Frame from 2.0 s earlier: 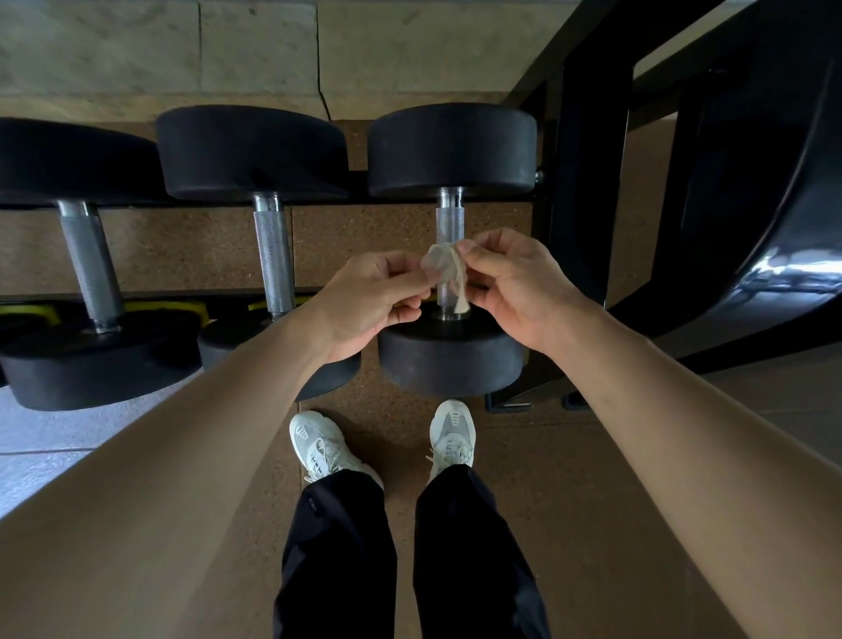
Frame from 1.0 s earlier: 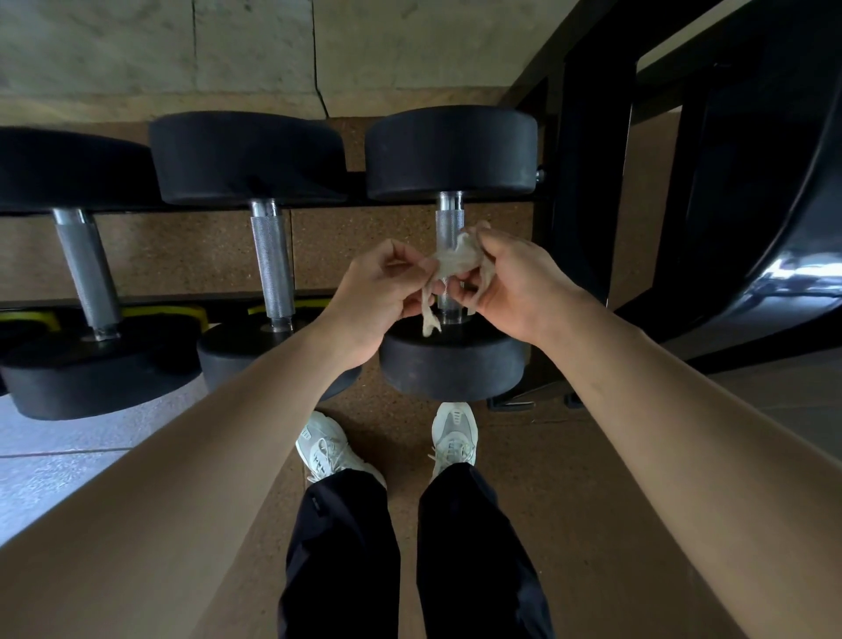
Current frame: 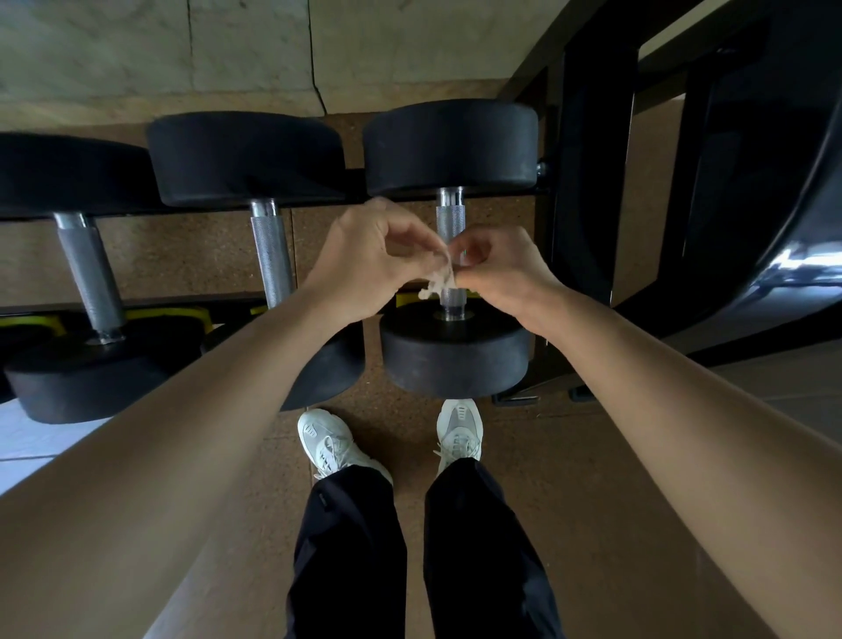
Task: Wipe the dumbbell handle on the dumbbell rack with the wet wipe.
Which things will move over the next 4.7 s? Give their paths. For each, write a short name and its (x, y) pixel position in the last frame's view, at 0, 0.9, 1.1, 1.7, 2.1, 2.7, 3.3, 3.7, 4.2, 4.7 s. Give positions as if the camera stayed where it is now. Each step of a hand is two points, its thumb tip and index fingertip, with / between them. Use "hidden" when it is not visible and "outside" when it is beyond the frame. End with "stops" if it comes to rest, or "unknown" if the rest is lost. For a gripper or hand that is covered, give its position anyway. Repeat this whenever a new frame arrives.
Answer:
white wet wipe: (441, 278) (443, 273) (438, 264) (442, 299) (449, 307) (449, 268) (458, 309) (449, 308) (513, 226) (477, 219)
left hand: (444, 261)/(442, 251) (428, 243)/(425, 238) (433, 293)/(432, 282) (440, 307)/(431, 296) (444, 305)/(423, 304) (427, 252)/(423, 253) (445, 308)/(433, 312) (427, 303)/(417, 308) (416, 254)/(421, 250) (435, 199)/(458, 208)
right hand: (438, 280)/(443, 260) (444, 276)/(448, 269) (459, 260)/(446, 246) (466, 312)/(465, 302) (469, 307)/(472, 302) (480, 266)/(467, 269) (486, 306)/(478, 303) (485, 305)/(473, 303) (539, 225)/(546, 225) (470, 202)/(470, 198)

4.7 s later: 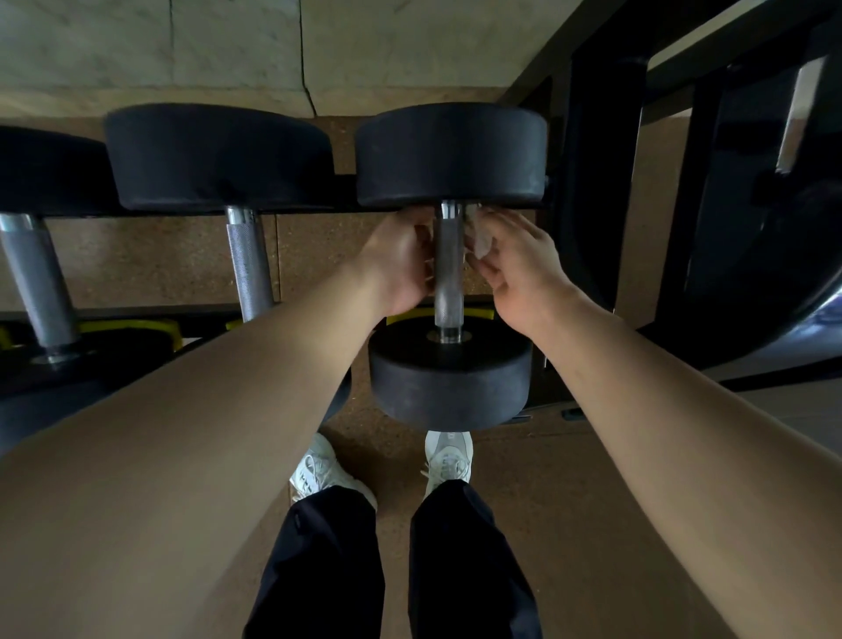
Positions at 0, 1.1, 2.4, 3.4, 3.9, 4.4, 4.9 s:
white wet wipe: (479, 235) (472, 240) (463, 333) (304, 373) (213, 264) (244, 302) (248, 259)
left hand: (433, 211)/(458, 222) (427, 238)/(430, 231) (431, 327)/(433, 329) (283, 364)/(287, 354) (201, 261)/(200, 270) (249, 301)/(233, 303) (239, 273)/(234, 249)
right hand: (471, 216)/(471, 211) (467, 230)/(467, 230) (475, 331)/(468, 333) (308, 342)/(293, 340) (251, 316)/(257, 305) (255, 320)/(260, 304) (257, 258)/(252, 245)

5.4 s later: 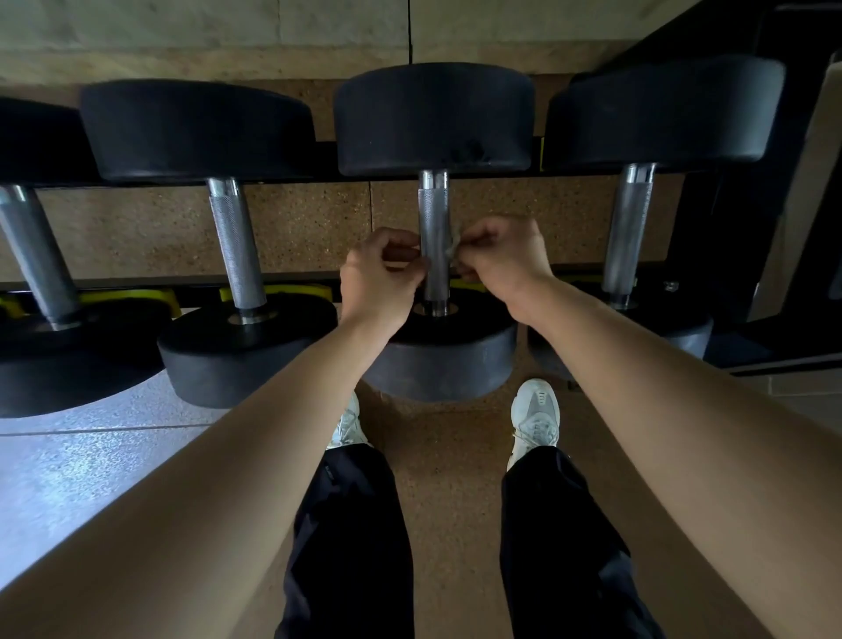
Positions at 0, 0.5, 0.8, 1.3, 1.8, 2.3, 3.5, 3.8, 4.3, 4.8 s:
white wet wipe: (454, 252) (449, 268) (442, 238) (436, 205) (444, 183) (442, 183) (438, 284) (445, 304) (442, 307) (490, 236)
left hand: (424, 258)/(417, 242) (445, 278)/(438, 248) (441, 255)/(428, 235) (423, 207)/(424, 200) (418, 187)/(421, 193) (413, 193)/(416, 188) (407, 277)/(399, 285) (422, 299)/(404, 299) (415, 295)/(404, 295) (397, 254)/(409, 247)
right hand: (455, 253)/(456, 244) (451, 281)/(462, 274) (448, 241)/(450, 225) (439, 208)/(441, 202) (460, 197)/(466, 189) (459, 190)/(465, 182) (455, 286)/(459, 281) (467, 299)/(468, 297) (465, 300)/(471, 297) (499, 239)/(510, 234)

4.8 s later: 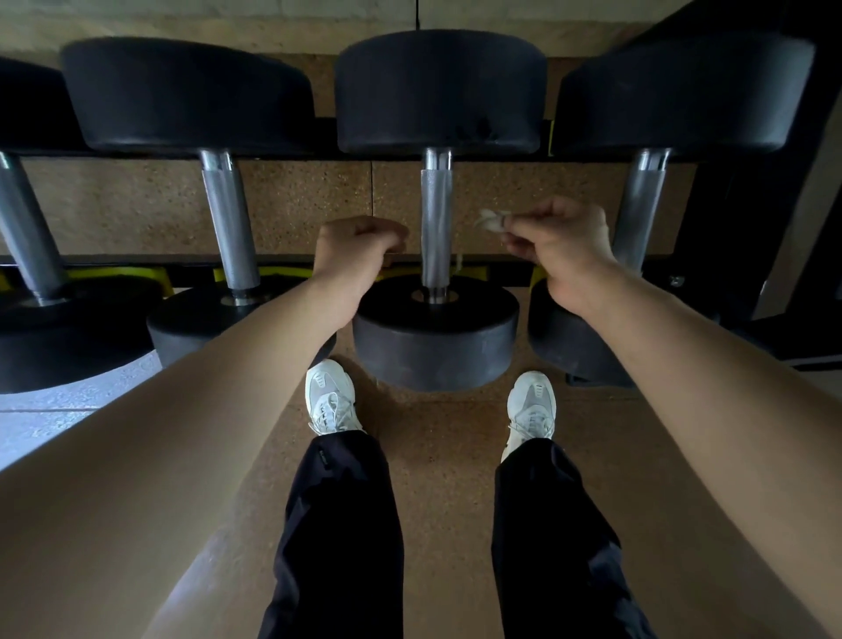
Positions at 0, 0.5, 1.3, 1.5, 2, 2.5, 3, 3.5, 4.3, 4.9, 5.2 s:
white wet wipe: (493, 221) (481, 200) (460, 165) (466, 164) (461, 187) (456, 208) (457, 245) hidden hidden (224, 286) (231, 264)
left hand: (396, 237)/(409, 231) (410, 162)/(437, 168) (420, 179)/(422, 170) (419, 175)/(427, 174) (425, 160)/(429, 166) (418, 198)/(423, 206) (417, 242)/(416, 246) (416, 291)/(414, 301) (390, 291)/(389, 299) (210, 283)/(214, 267) (221, 258)/(224, 252)
right hand: (502, 225)/(515, 220) (450, 168)/(443, 169) (459, 168)/(459, 173) (467, 167)/(468, 170) (450, 168)/(450, 171) (459, 213)/(457, 207) (459, 243)/(455, 243) (454, 289)/(453, 288) (395, 310)/(381, 265) (235, 291)/(240, 284) (227, 269)/(232, 253)

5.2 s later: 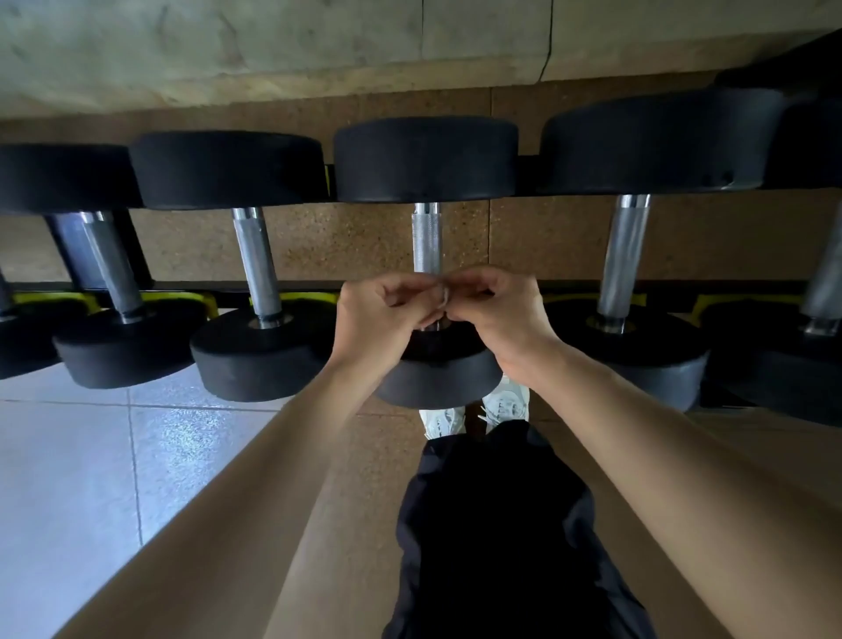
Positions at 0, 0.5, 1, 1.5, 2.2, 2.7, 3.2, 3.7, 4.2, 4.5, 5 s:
white wet wipe: (443, 298) (441, 290) (438, 282) (436, 275) (438, 297) (437, 291) (433, 257) (412, 215) (413, 213) (454, 213) (418, 259)
left hand: (440, 293)/(437, 287) (415, 249)/(410, 245) (438, 229)/(432, 232) (430, 265)/(433, 270) (417, 302)/(424, 280) (427, 289)/(426, 287) (422, 256)/(422, 245) (390, 218)/(384, 218) (387, 212)/(385, 218) (409, 216)/(409, 216) (418, 235)/(424, 237)
right hand: (439, 303)/(444, 288) (455, 306)/(451, 297) (434, 301)/(444, 289) (433, 287)/(434, 270) (443, 300)/(451, 291) (447, 290)/(442, 286) (433, 262)/(431, 256) (428, 219)/(431, 219) (447, 211)/(449, 212) (506, 215)/(507, 211) (430, 265)/(441, 211)

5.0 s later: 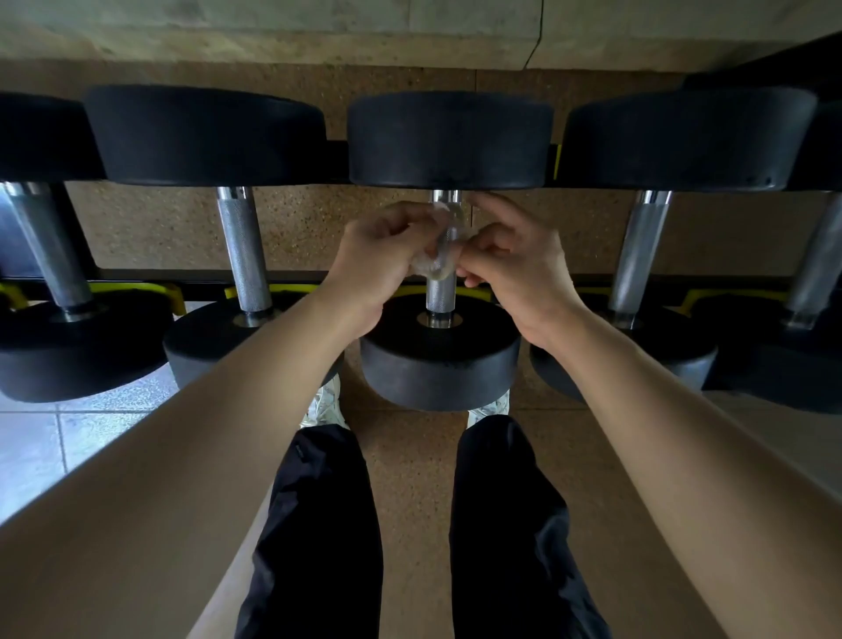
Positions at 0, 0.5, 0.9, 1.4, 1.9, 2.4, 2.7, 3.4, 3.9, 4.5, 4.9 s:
white wet wipe: (439, 250) (447, 221) (446, 202) (423, 195) (440, 205) (455, 256) (427, 309) (454, 315) (465, 298) hidden hidden
left hand: (443, 224)/(446, 227) (425, 228)/(416, 228) (435, 212)/(434, 207) (399, 201)/(397, 200) (404, 220)/(410, 210) (419, 262)/(426, 259) (399, 296)/(386, 303) (423, 313)/(425, 318) (428, 302)/(424, 303) (419, 233)/(443, 241) (414, 209)/(409, 206)
right hand: (454, 257)/(464, 199) (477, 224)/(476, 215) (467, 209)/(473, 196) (451, 201)/(456, 198) (470, 201)/(469, 211) (479, 254)/(486, 256) (451, 312)/(459, 310) (480, 306)/(481, 308) (497, 281)/(496, 270) (465, 232)/(455, 225) (463, 223)/(464, 213)

